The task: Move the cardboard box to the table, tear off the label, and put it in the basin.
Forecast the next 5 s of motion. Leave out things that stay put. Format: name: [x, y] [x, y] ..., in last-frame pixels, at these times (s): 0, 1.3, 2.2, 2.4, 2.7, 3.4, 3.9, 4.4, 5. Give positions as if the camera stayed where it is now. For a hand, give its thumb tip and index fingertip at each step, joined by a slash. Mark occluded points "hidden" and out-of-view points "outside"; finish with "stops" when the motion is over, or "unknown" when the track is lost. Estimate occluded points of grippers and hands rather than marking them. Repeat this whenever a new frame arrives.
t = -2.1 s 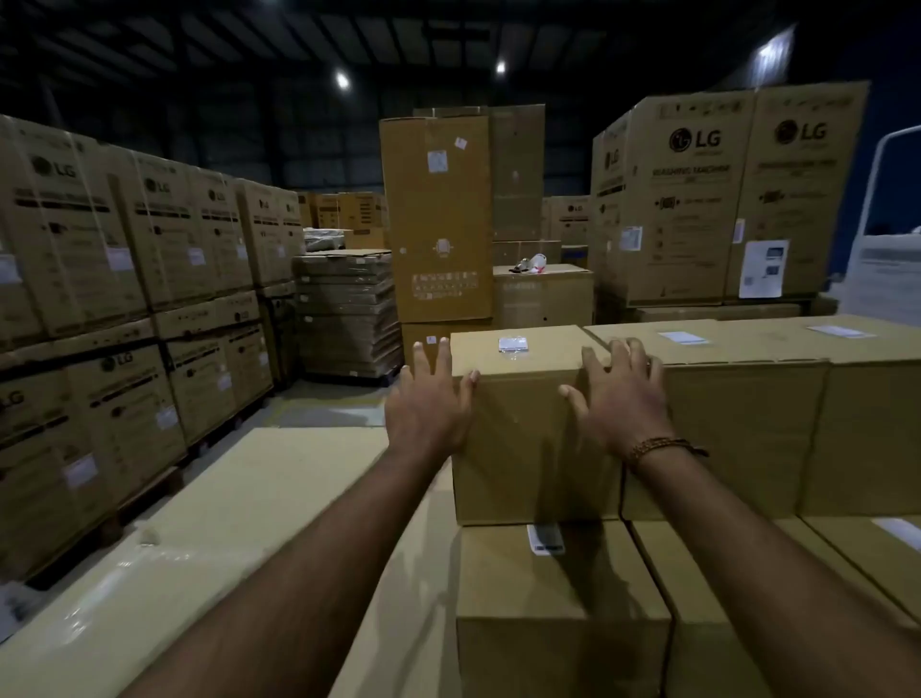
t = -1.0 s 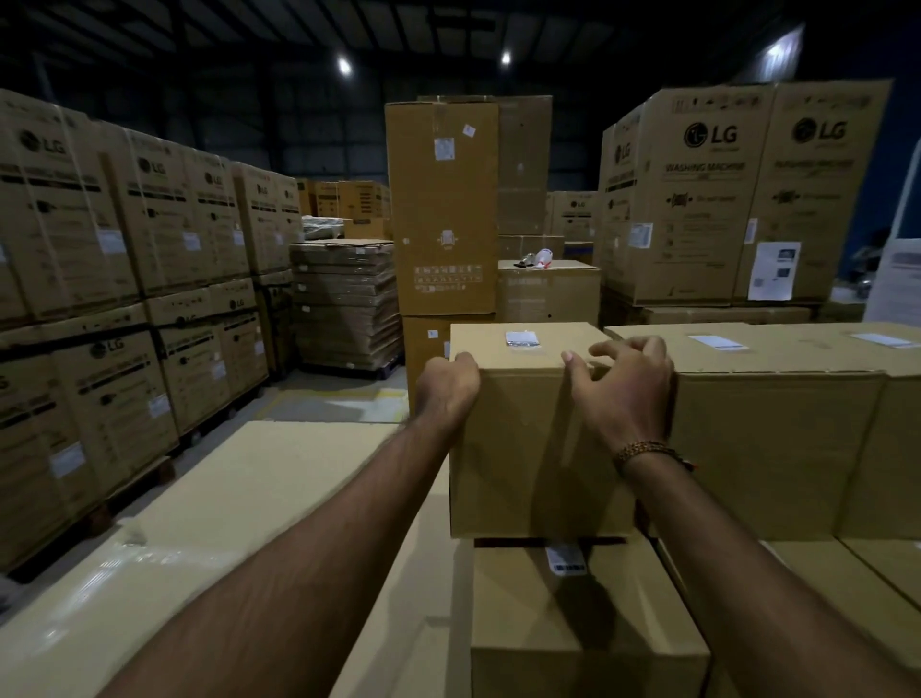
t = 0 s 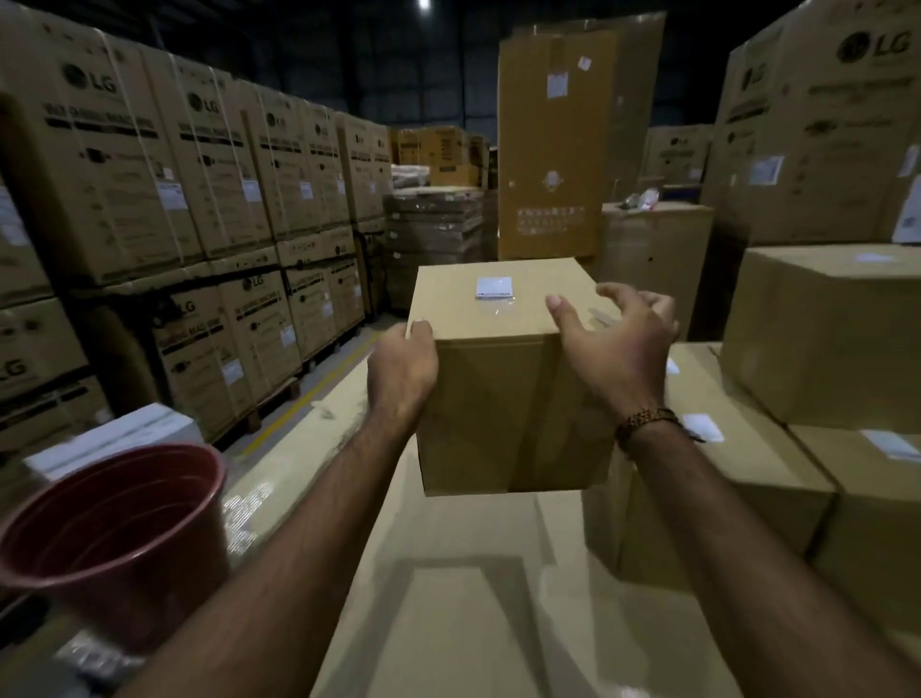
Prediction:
small cardboard box: [511, 377] [454, 581] [440, 569] stops
white barcode label: [494, 288] [494, 288] [494, 288] [425, 496] [424, 495] [424, 493] [423, 495] [415, 492] [423, 492]
left hand: [416, 319]/[431, 340] [378, 517]/[355, 489] [452, 531]/[441, 471] [455, 534]/[442, 467] [454, 538]/[441, 466] [453, 543]/[440, 464] [454, 542]/[417, 455] stops
right hand: [556, 296]/[601, 283] [507, 532]/[548, 498] [454, 483]/[464, 465] [456, 485]/[467, 466] [456, 489]/[466, 470] [460, 478]/[466, 469] [459, 480]/[465, 454] [455, 481]/[439, 467] [446, 463]/[439, 466]

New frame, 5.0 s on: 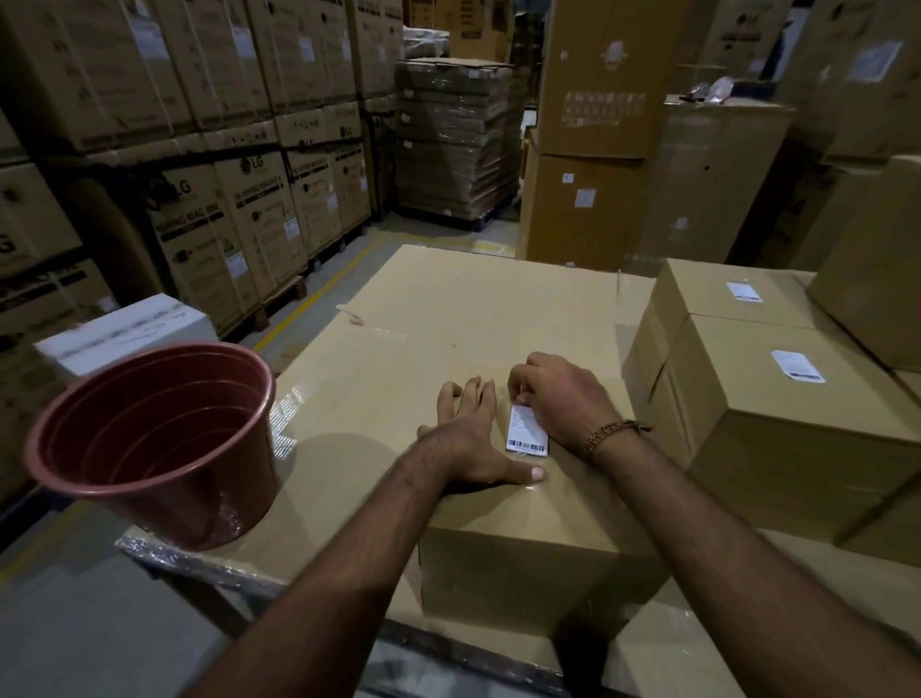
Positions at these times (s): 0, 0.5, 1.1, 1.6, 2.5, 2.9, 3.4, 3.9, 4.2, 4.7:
white barcode label: [527, 430] [528, 434] [529, 431] [529, 423] [528, 423] [528, 421] [526, 424] [532, 422] [533, 420] [551, 406]
left hand: [542, 477]/[486, 380] [544, 475]/[524, 393] [547, 474]/[528, 406] [547, 472]/[488, 368] [547, 473]/[483, 371] [547, 473]/[482, 372] [546, 471]/[486, 375] [532, 478]/[494, 381] stops
right hand: [523, 391]/[516, 394] [528, 391]/[520, 392] [539, 395]/[524, 369] [542, 385]/[538, 390] [533, 438]/[543, 447] [533, 443]/[544, 455] [534, 454]/[559, 467] [537, 453]/[548, 457] [535, 449]/[538, 451] [552, 437]/[537, 415]

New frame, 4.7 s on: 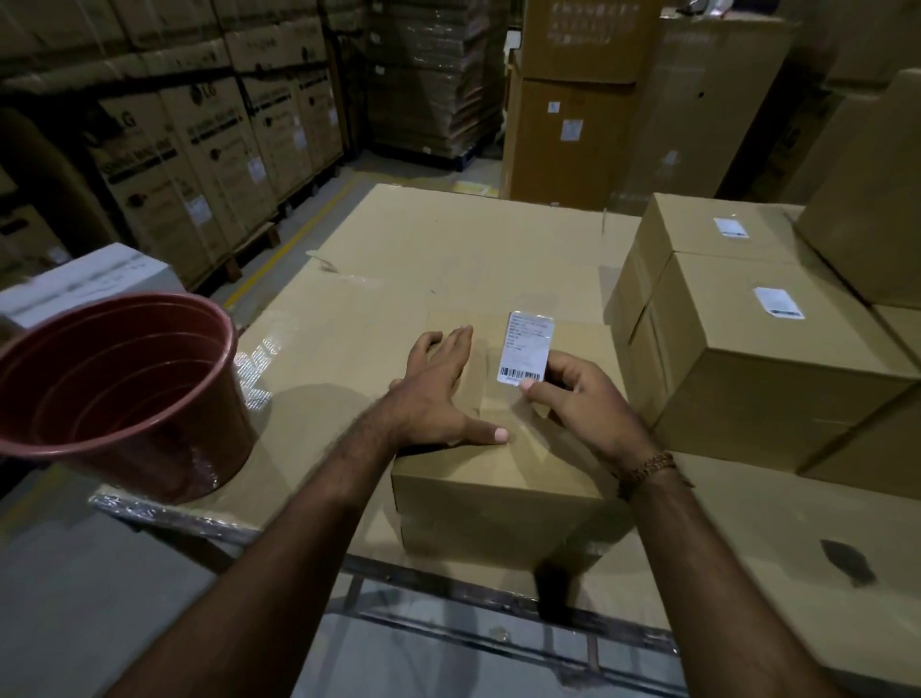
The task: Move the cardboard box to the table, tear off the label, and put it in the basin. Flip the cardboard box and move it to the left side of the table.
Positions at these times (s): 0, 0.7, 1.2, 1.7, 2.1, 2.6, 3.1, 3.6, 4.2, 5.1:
small cardboard box: [511, 453] [511, 453] [511, 453] [511, 453] [511, 453] [511, 453] [511, 453] [511, 453] [511, 453] [549, 445]
white barcode label: [525, 348] [490, 345] [353, 326] [209, 323] [143, 337] [157, 379] [182, 404] [181, 449] [181, 449] hidden
left hand: [512, 433]/[468, 326] [472, 356]/[463, 372] [290, 333]/[292, 346] [20, 275]/[21, 257] [1, 292]/outside [38, 310]/[51, 293] [37, 307]/[65, 299] [41, 307]/[70, 300] [98, 298]/[118, 270] [328, 392]/[351, 365]
right hand: [527, 380]/[512, 358] [501, 374]/[481, 360] [352, 338]/[347, 349] [190, 331]/[184, 338] [125, 336]/[127, 341] [130, 372]/[129, 377] [147, 393]/[152, 387] [138, 376]/[159, 365] [154, 346]/[160, 352] [383, 391]/[455, 373]

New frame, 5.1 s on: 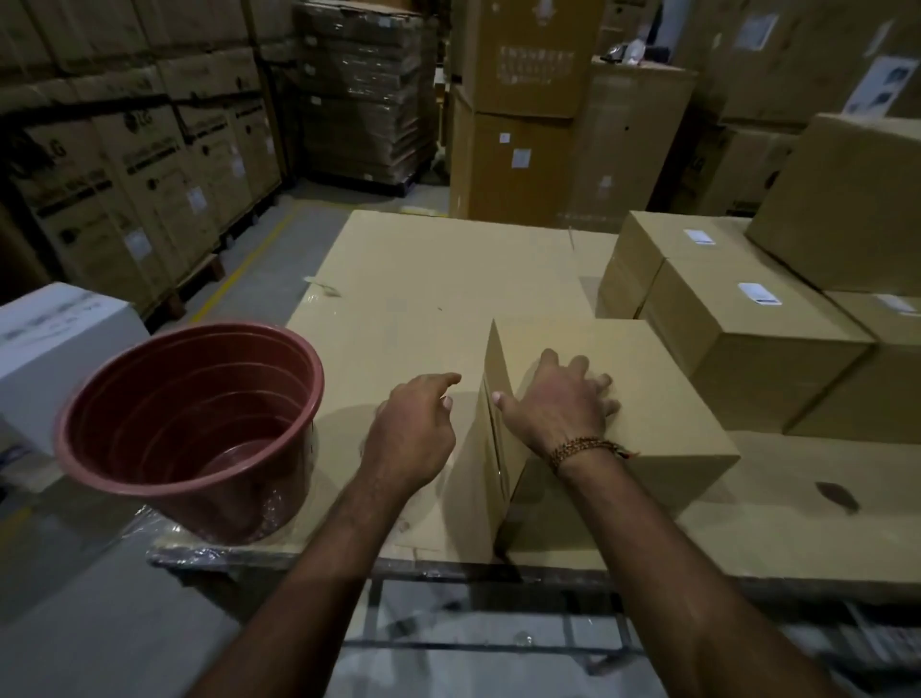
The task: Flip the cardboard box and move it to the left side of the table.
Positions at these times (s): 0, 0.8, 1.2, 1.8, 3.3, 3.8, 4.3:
small cardboard box: [604, 432] [622, 422] [579, 402] [508, 392] [372, 269] [367, 260] [368, 263]
left hand: [443, 399]/[455, 372] [531, 404]/[505, 387] [529, 355]/[509, 341] [513, 330]/[483, 303] [323, 227]/[314, 195] [315, 219]/[310, 188] [313, 218]/[310, 186]
right hand: [491, 393]/[545, 371] [623, 337]/[638, 337] [664, 310]/[666, 318] [613, 328]/[622, 305] [394, 215]/[406, 203] [389, 205]/[401, 195] [391, 206]/[402, 197]

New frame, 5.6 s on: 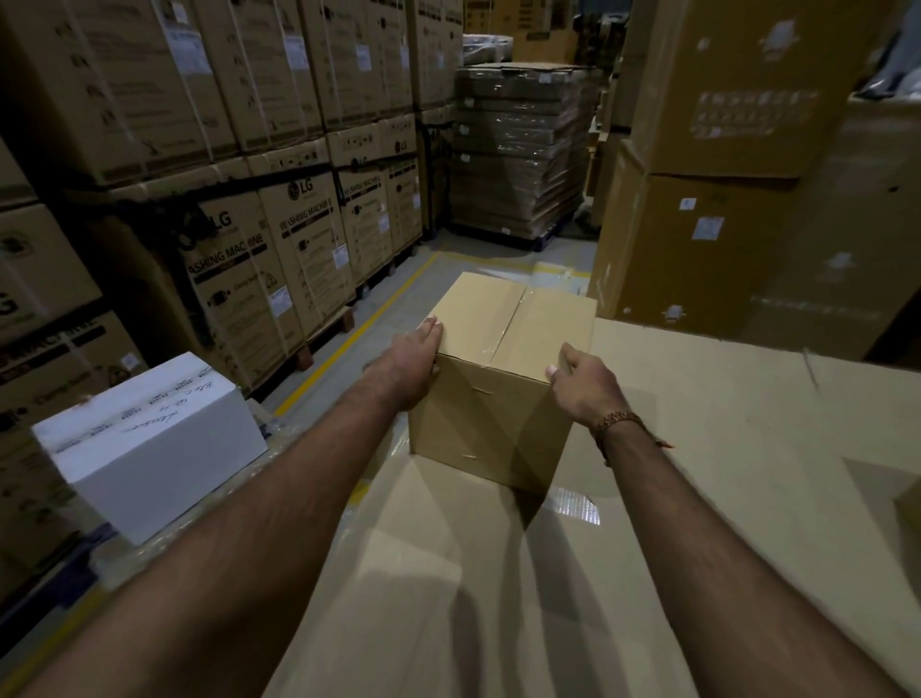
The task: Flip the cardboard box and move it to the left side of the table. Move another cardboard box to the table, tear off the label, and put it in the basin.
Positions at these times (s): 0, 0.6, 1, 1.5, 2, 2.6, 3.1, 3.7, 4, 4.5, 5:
small cardboard box: [501, 377] [490, 367] [482, 367] stops
left hand: [430, 366]/[434, 318] [542, 380]/[555, 345] [864, 493]/[881, 429] outside unknown
right hand: [555, 368]/[568, 356] [689, 393]/[683, 379] outside unknown

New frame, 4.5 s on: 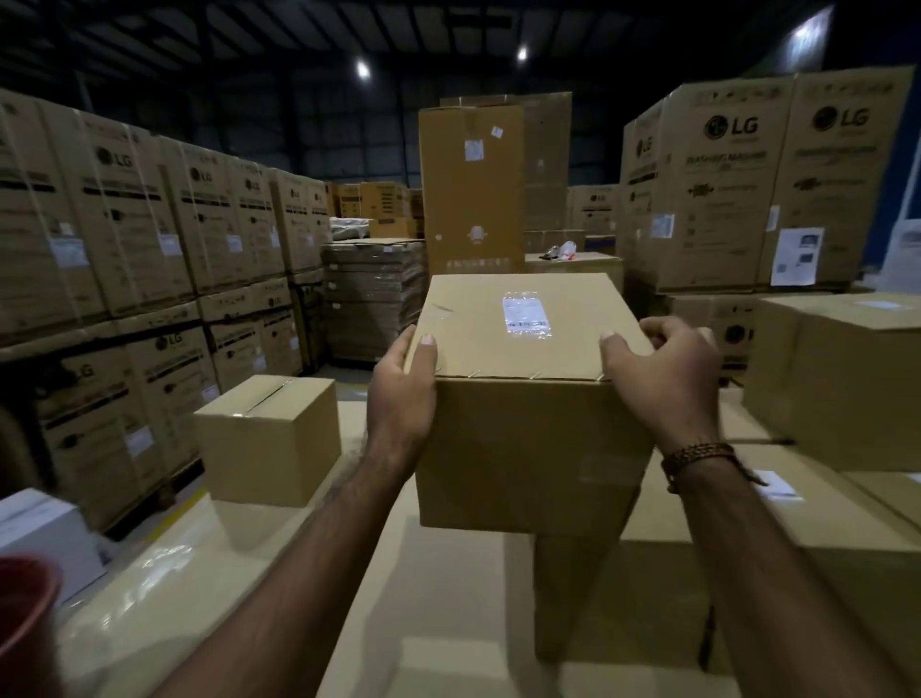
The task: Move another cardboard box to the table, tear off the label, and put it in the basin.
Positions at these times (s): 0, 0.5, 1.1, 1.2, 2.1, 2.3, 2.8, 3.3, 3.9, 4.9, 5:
small cardboard box: [530, 403] [414, 489] [327, 630] [314, 648] [280, 677] stops
white barcode label: [525, 314] [525, 314] [525, 314] [525, 314] [525, 314] [525, 314] [525, 314] [302, 599] [304, 602] [300, 594] [296, 596]
left hand: [427, 332]/[424, 319] [260, 435]/[270, 405] [178, 638]/[199, 584] [169, 644]/[189, 591] [210, 621]/[208, 554] [271, 589]/[247, 539] [285, 603]/[257, 541] [286, 604]/[256, 543] [287, 604]/[255, 545] [291, 619]/[257, 546] [291, 618]/[257, 546]
right hand: [612, 325]/[645, 318] [503, 403]/[530, 402] [379, 546]/[434, 521] [361, 568]/[419, 545] [360, 579]/[381, 546] [326, 565]/[324, 550] [321, 566]/[327, 563] [338, 558]/[337, 562] [344, 558]/[336, 564] [323, 542]/[327, 544] [312, 545]/[321, 532]

